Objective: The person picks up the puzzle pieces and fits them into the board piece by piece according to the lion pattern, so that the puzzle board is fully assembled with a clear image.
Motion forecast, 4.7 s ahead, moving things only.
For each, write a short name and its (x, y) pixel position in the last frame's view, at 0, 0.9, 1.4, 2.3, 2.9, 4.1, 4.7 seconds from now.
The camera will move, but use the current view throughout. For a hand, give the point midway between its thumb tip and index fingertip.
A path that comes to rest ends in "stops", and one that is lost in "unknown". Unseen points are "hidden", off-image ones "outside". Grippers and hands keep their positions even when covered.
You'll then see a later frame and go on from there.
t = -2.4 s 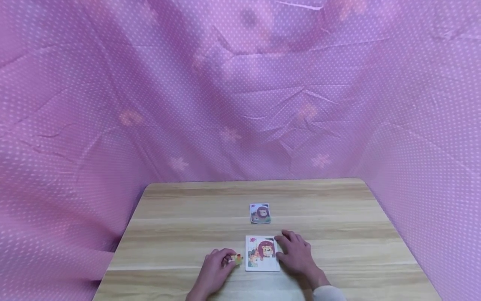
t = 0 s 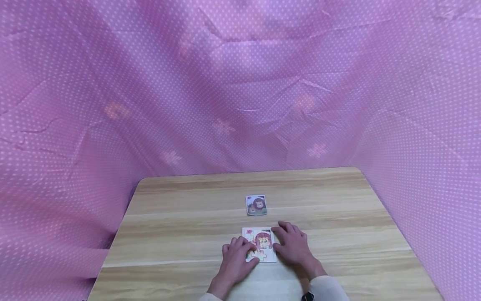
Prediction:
green puzzle piece with red patch: (235, 264) (235, 264) (235, 264) (229, 253) (232, 251) (258, 255) (266, 256)
left hand: (255, 253) (252, 254) (239, 252) (228, 253) (228, 245) (254, 245) (263, 247)

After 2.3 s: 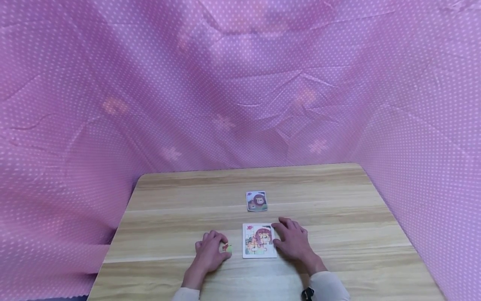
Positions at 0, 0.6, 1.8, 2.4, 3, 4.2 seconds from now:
green puzzle piece with red patch: (227, 247) (230, 246) (255, 249) (263, 250) (268, 248) (268, 248)
left hand: (227, 248) (227, 241) (252, 241) (261, 243) stops

